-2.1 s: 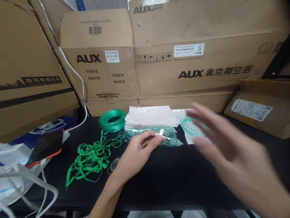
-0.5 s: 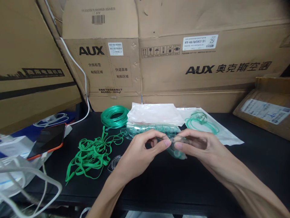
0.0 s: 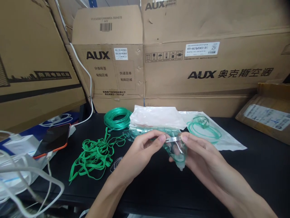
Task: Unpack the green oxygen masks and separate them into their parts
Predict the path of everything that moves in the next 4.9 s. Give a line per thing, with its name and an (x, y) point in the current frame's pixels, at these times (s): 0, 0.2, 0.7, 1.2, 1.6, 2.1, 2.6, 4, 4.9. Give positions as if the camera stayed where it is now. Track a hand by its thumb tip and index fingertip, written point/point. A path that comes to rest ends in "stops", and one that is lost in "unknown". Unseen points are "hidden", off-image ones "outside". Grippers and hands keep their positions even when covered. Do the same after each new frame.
clear green oxygen mask with metal nose clip: (177, 150) (176, 148) (172, 151) (170, 145) (175, 153) (171, 164) (170, 167) (170, 167) (172, 155)
green elastic strap: hidden hidden hidden hidden hidden hidden (105, 133) (158, 148) (156, 150)
left hand: (168, 134)/(172, 143) (169, 134)/(175, 143) (168, 136)/(169, 148) (166, 134)/(168, 143) (153, 138)/(157, 142) (99, 153)/(103, 155) (104, 124)/(105, 126) (153, 148)/(159, 140) (144, 140)/(145, 145)
right hand: (181, 136)/(177, 143) (181, 132)/(173, 140) (178, 135)/(175, 146) (177, 135)/(170, 132) (167, 155)/(163, 144) (155, 165)/(150, 153) (105, 131)/(106, 128) (173, 146)/(169, 140) (169, 159)/(165, 145)

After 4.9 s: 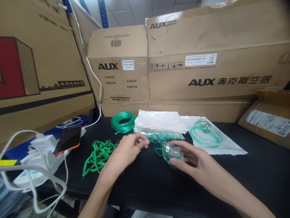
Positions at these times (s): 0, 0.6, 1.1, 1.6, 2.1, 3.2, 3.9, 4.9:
clear green oxygen mask with metal nose clip: (173, 154) (174, 147) (174, 144) (174, 143) (173, 143) (170, 144) (158, 141) (185, 145)
green elastic strap: (159, 151) (165, 140) (165, 142) (167, 141) (168, 139) (171, 143) (167, 144) (176, 152)
left hand: (148, 142)/(149, 146) (168, 140)/(164, 138) (168, 140)/(165, 138) (171, 143)/(168, 140) (173, 144)/(170, 143) (172, 145)/(171, 133) (163, 137)/(160, 133) (176, 160)/(178, 158)
right hand: (170, 159)/(167, 147) (168, 149)/(177, 147) (171, 148)/(179, 146) (171, 146)/(180, 145) (175, 143)/(178, 137) (177, 144)/(175, 146) (172, 156)/(174, 164) (185, 137)/(183, 135)

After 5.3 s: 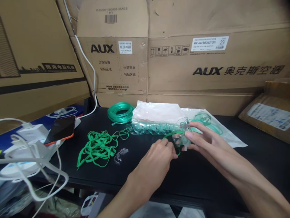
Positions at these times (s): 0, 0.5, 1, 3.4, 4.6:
clear green oxygen mask with metal nose clip: (184, 136) (187, 137) (183, 141) (158, 129) (212, 128)
green elastic strap: (174, 143) (170, 146) (164, 145) (167, 122) (171, 125)
left hand: (173, 154)/(176, 156) (167, 128)/(167, 134) (172, 129)/(165, 128) (160, 124)/(161, 130) (142, 118)/(146, 112)
right hand: (187, 134)/(184, 125) (189, 143)/(181, 124) (186, 139)/(177, 129) (176, 135)/(171, 140) (207, 136)/(202, 117)

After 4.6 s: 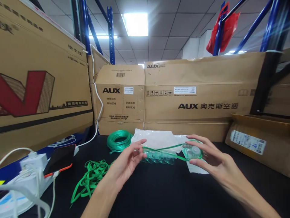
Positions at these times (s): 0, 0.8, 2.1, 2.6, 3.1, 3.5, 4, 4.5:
clear green oxygen mask with metal nose clip: (193, 152) (177, 162) (230, 174) (235, 146) (206, 171) (180, 193) (175, 193) (174, 170)
green elastic strap: (164, 151) (158, 178) (209, 189) (208, 158) (198, 184) (187, 216) (194, 215) (192, 200)
coiled green oxygen tubing: hidden (122, 140) (174, 191) (171, 197) (163, 199) (163, 202) (160, 205) (164, 207)
left hand: (141, 144)/(145, 140) (131, 136)/(128, 134) (176, 210)/(179, 209) (184, 185)/(185, 183) (156, 173)/(151, 172) (157, 171)/(157, 169) (158, 164)/(156, 164) (161, 166)/(164, 164)
right hand: (190, 158)/(185, 143) (171, 164)/(170, 157) (224, 152)/(220, 146) (225, 139)/(228, 137) unknown

